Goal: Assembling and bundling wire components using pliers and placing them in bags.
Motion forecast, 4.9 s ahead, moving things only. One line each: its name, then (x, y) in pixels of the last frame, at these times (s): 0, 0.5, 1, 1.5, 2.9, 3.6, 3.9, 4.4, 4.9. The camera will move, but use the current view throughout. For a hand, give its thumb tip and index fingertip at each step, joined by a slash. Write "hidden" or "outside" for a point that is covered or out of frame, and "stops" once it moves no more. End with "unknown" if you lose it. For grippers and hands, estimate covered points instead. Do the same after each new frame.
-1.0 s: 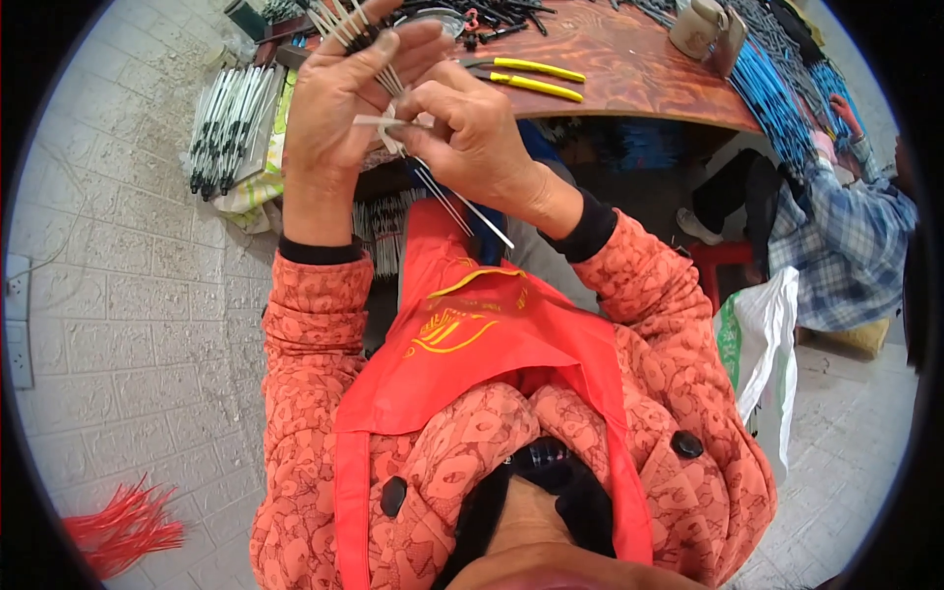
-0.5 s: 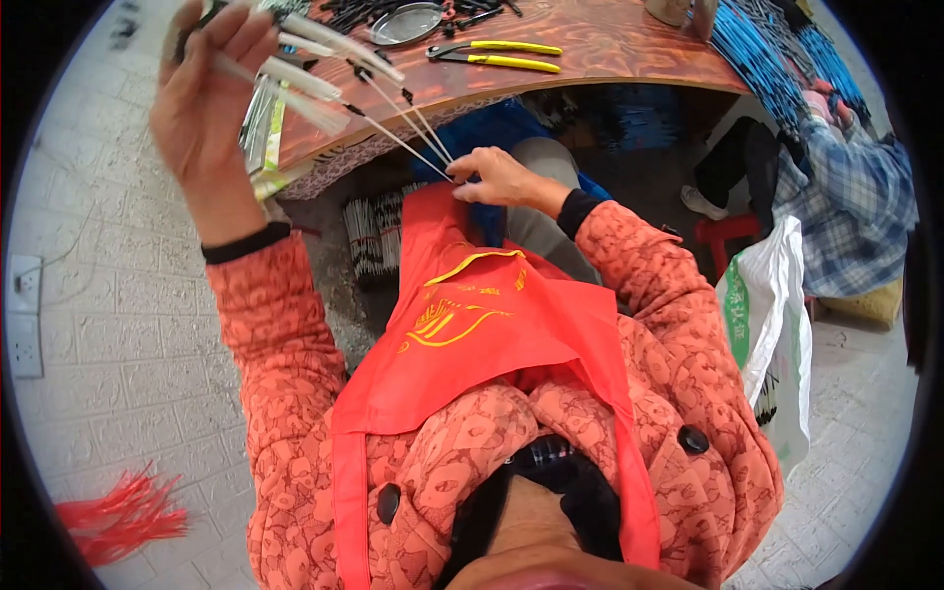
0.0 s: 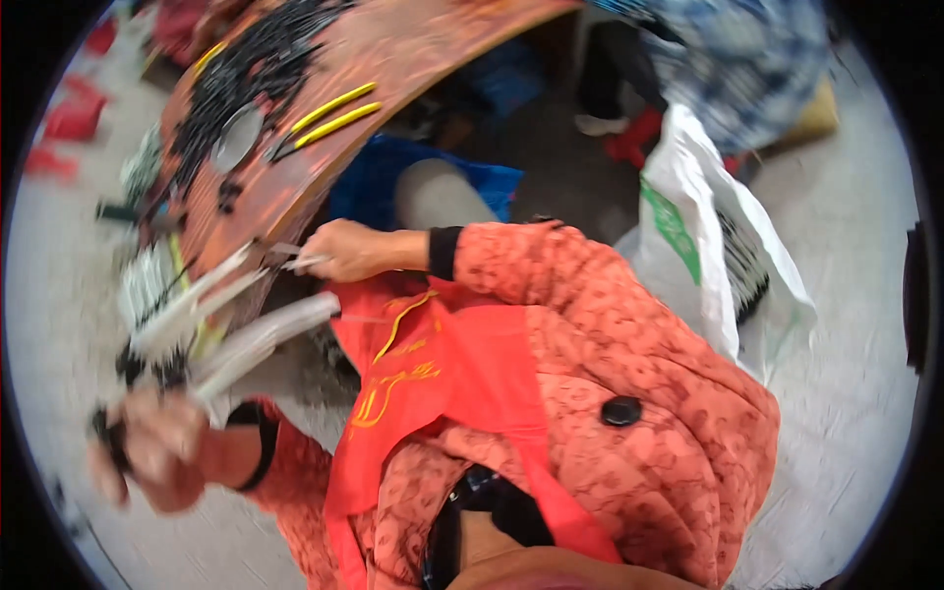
white umbrella rib assembly with black joints: (199, 336) (184, 328) (292, 355) (255, 275) (298, 230) (289, 238) stops
white woven sack of ribs: (715, 251) (715, 251) (715, 251) (715, 251) (715, 251) (665, 323) (671, 322) (680, 309) (678, 313)
left hand: (146, 479)/(123, 494) (139, 434)/(111, 425) (290, 402)/(292, 401) (205, 281)/(194, 255) (214, 244)/(218, 217) (215, 251)/(214, 224) (210, 250)/(210, 225) (209, 253)/(209, 228) (209, 260)/(209, 236)
right hand: (323, 275)/(300, 267) (316, 312)/(311, 302) (385, 327)/(394, 312) (483, 288)/(480, 271) (702, 323)/(709, 290) (674, 345)/(688, 301) (672, 278)/(685, 253) (718, 264)/(727, 253) (677, 320)/(708, 285)

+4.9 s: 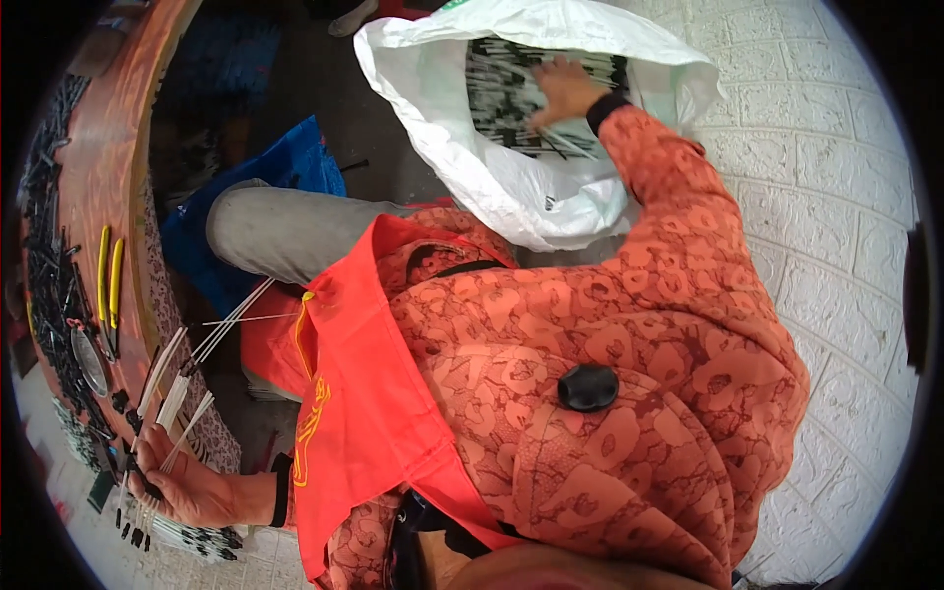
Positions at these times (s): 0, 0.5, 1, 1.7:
white umbrella rib assembly with black joints: (168, 404) (176, 424) stops
white woven sack of ribs: (528, 121) (531, 124) (525, 126) (530, 96)
right hand: (536, 125)/(541, 74) (551, 119)/(538, 68) (547, 150)/(529, 85) (559, 106)/(551, 65)

